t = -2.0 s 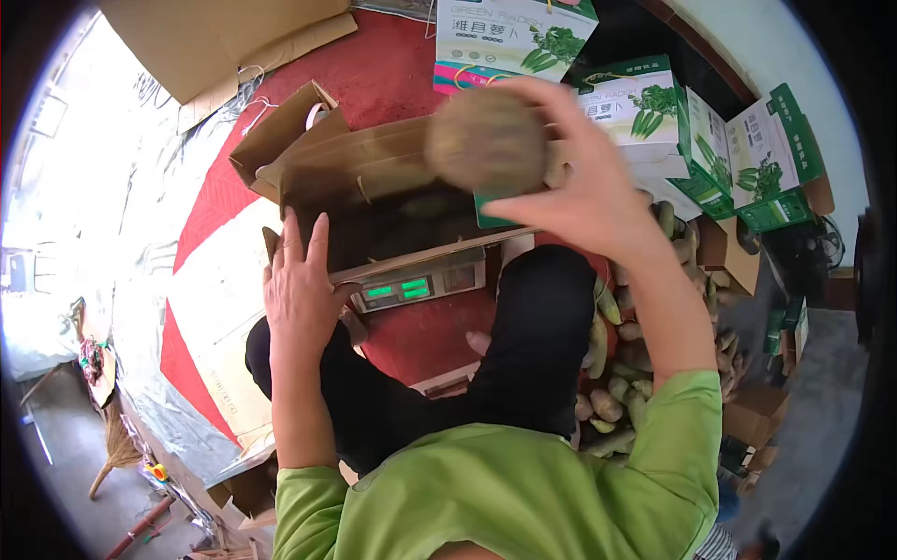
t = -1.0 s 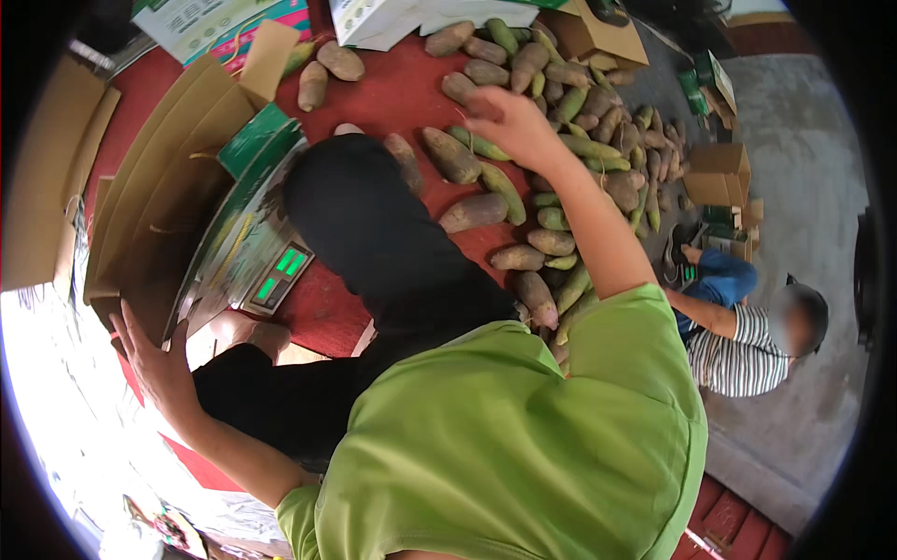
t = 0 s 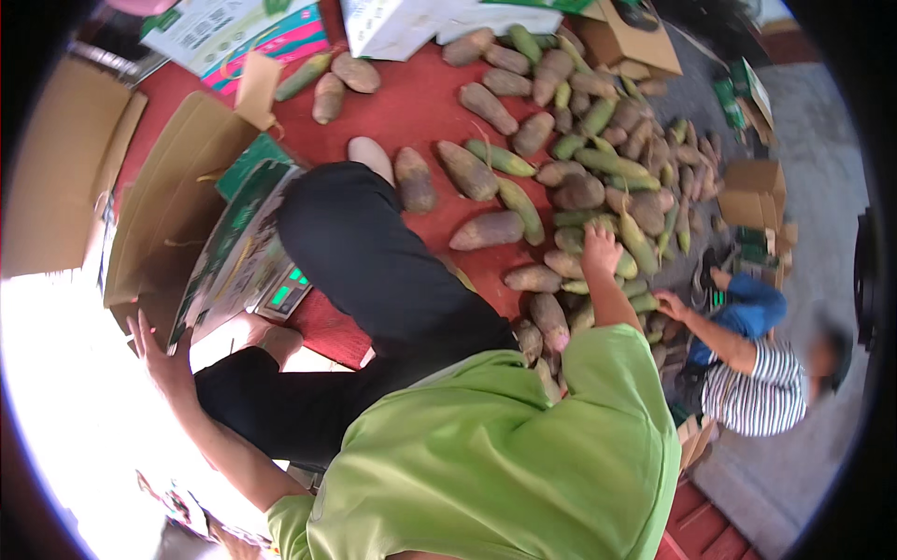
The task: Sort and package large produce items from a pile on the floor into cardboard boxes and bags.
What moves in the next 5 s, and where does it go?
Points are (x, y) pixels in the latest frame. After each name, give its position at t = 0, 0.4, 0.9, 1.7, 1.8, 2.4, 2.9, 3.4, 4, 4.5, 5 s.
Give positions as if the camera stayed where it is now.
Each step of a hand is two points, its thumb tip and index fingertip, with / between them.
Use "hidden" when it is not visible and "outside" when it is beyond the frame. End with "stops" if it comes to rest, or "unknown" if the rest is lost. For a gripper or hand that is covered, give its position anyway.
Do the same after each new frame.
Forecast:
green printed cardboard box: (196, 231) (205, 233) (197, 234) (195, 249) (193, 250) (196, 246) (193, 233) (209, 219) (197, 222) (205, 223) (195, 228)
thick green radish: (638, 245) (638, 245) (571, 199) (152, 234) (180, 233) (234, 191) (264, 209) stops
yellowish green radish: (614, 255) (614, 255) (614, 255) (614, 255) (614, 255) (614, 255) (614, 255) (614, 255) (614, 255) (614, 255) (594, 207)
left hand: (181, 332)/(139, 307) (192, 335)/(144, 311) (194, 342)/(169, 314) (205, 351)/(194, 324) (206, 352)/(195, 324) (204, 351)/(196, 326) (200, 352)/(193, 323) (192, 339)/(175, 316) (162, 345)/(156, 319) (189, 340)/(173, 308) (204, 302)/(156, 275)
right hand: (592, 245)/(591, 226) (596, 243)/(595, 234) (585, 213)/(592, 183) (157, 206)/(145, 167) (174, 211)/(171, 173) (209, 162)/(223, 135) (227, 94)/(222, 88) (475, 259)/(471, 257) (563, 238)/(581, 236) (594, 242)/(597, 247) (647, 180)/(634, 185)

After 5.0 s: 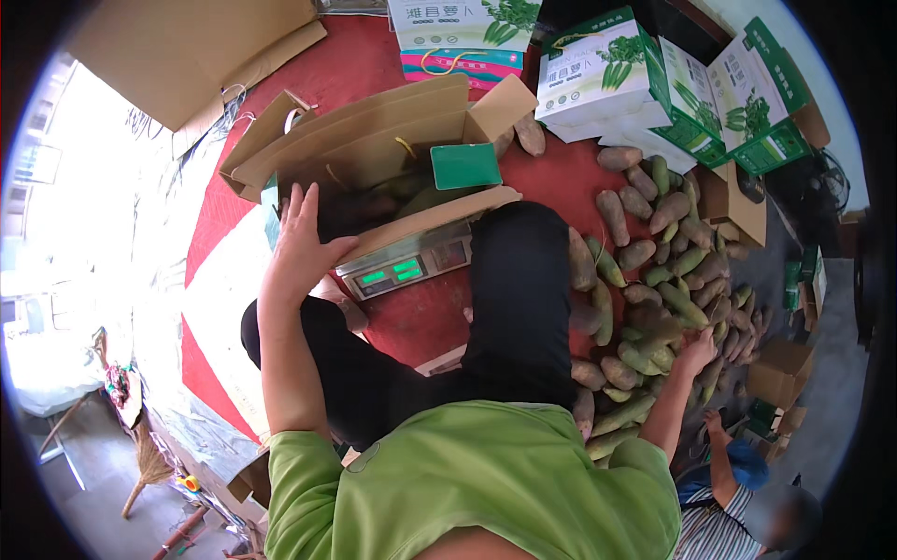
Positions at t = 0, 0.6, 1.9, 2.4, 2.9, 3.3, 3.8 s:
green printed cardboard box: (381, 175) (364, 191) (374, 179) (374, 188) (376, 187) (378, 192) (371, 189)
yellowish green radish: (664, 333) (431, 87) hidden hidden (363, 232) stops
long green radish: (652, 356) (652, 356) (652, 356) (652, 356) (652, 355) (633, 309) (560, 97)
left hand: (348, 241)/(312, 186) (334, 263)/(281, 197) (275, 224)/(258, 193) (282, 240)/(261, 192) (318, 268)/(277, 196) (325, 268)/(280, 196) (330, 266)/(286, 192)
right hand: (711, 327)/(700, 328) outside/(589, 5) (545, 389)/(546, 383) (610, 357)/(618, 340) (627, 358)/(627, 350) (643, 325)/(659, 301) (643, 129)/(662, 80)

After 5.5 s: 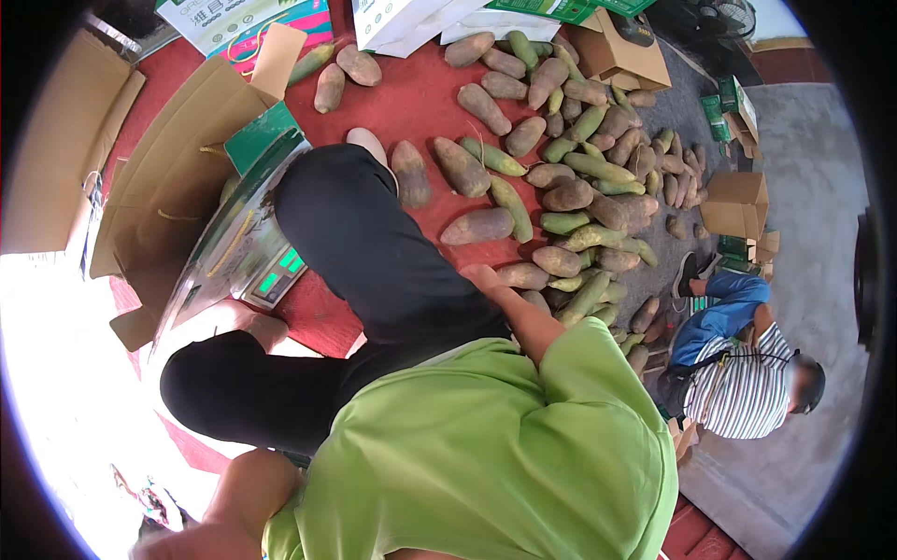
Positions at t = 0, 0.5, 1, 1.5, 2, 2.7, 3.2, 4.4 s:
curved green radish with long root: (512, 207) (512, 207) (497, 191) hidden hidden (490, 122) (159, 185) (194, 229)
right hand: (456, 288)/(462, 282) (460, 273)/(464, 266) (487, 193)/(488, 193) (474, 170)/(480, 173) (487, 180)/(488, 181) (554, 95)/(539, 103) (165, 120)/(163, 116) (480, 279)/(483, 282)

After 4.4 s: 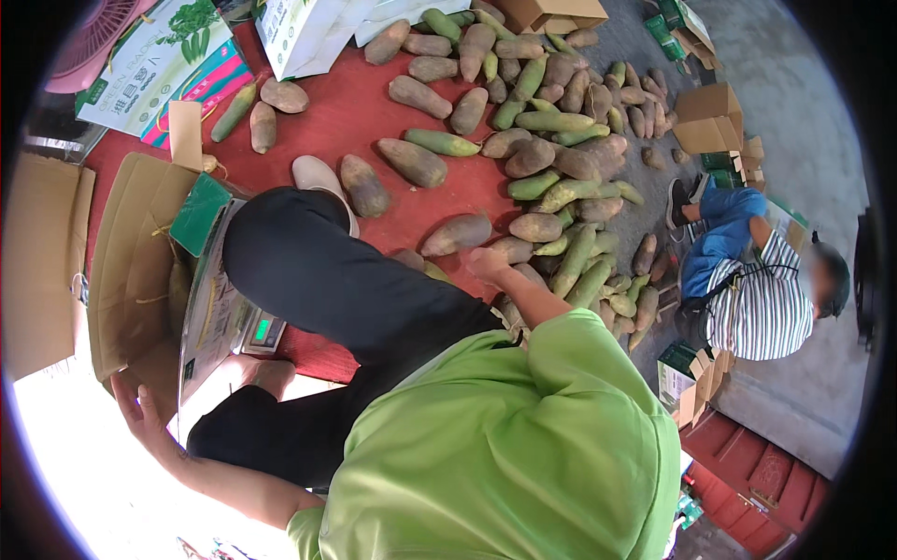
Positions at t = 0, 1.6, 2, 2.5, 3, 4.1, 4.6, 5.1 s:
green printed cardboard box: hidden (154, 268) (176, 288) (182, 295) (183, 288) (177, 290) (171, 283) (175, 303)
pale green radish: (590, 283) (560, 315) (586, 293) (588, 291) (598, 289) (505, 228) (495, 226) (496, 229)
right hand: (470, 267)/(474, 269) (580, 283)/(603, 285) (584, 285)/(604, 287) (585, 288)/(598, 289) (585, 291)/(600, 283) (520, 253)/(532, 237) (501, 263)/(512, 252) (510, 262)/(519, 247)

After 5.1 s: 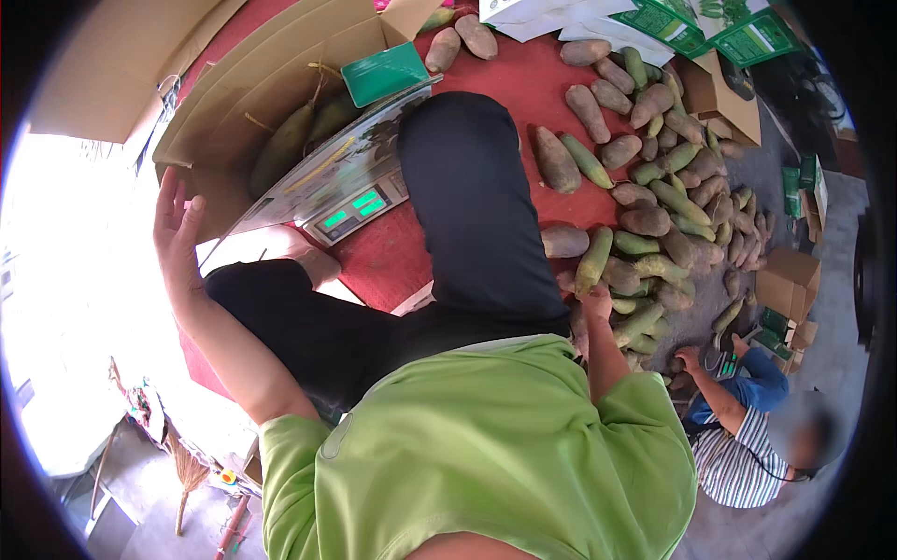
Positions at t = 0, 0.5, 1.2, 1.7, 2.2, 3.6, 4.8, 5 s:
green printed cardboard box: (287, 137) (290, 116) (287, 117) (289, 126) (301, 130) (275, 131) (295, 120) (293, 116)
left hand: (201, 192)/(175, 168) (196, 193)/(177, 168) (177, 196)/(168, 177) (174, 209)/(169, 185) (190, 208)/(177, 188) (205, 203)/(185, 173) (183, 206)/(166, 176) (173, 205)/(159, 179)
right hand: (580, 296)/(593, 288) (573, 280)/(583, 272) (567, 243)/(570, 237) (586, 171)/(593, 157) (587, 180)/(594, 162) (299, 67)/(301, 33) outside outside

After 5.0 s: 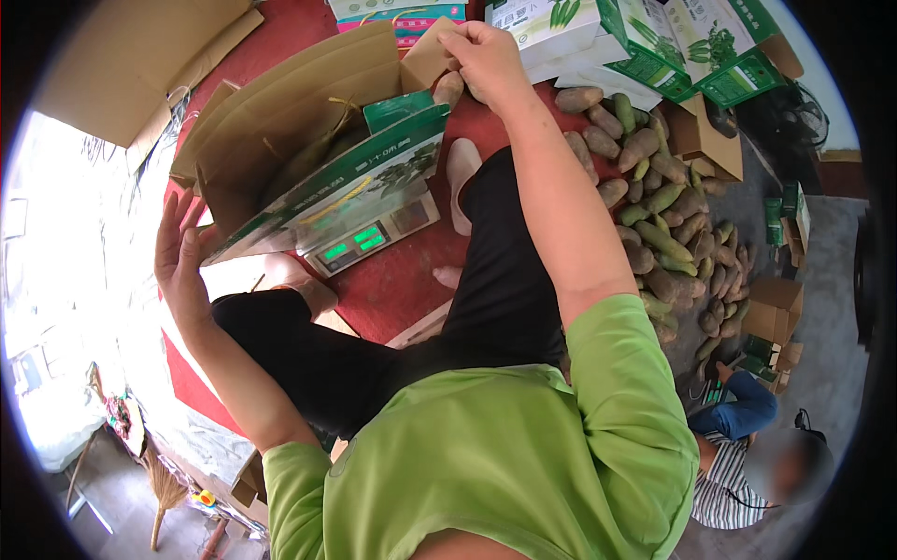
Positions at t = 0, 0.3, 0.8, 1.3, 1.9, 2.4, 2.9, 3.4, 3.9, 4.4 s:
green printed cardboard box: (315, 151) (313, 153) (316, 152) (319, 142) (316, 142) (301, 142) (306, 154) (186, 243) (204, 392) (239, 419)
left hand: (191, 222)/(177, 194) (174, 225)/(165, 198) (134, 259)/(134, 232) (158, 242)/(159, 218) (266, 219)/(250, 186) (298, 208)/(291, 196) (299, 202)/(301, 195) (188, 306)/(185, 305) (206, 448)/(205, 447) (225, 455)/(219, 446)
right hand: (441, 36)/(443, 41) (449, 32)/(450, 39) (444, 32)/(442, 41) (438, 35)/(441, 41) (421, 41)/(423, 42) (367, 46)/(362, 17) (369, 39)/(369, 30) (154, 125)/(156, 113) (177, 344)/(175, 334) (191, 367)/(191, 344)

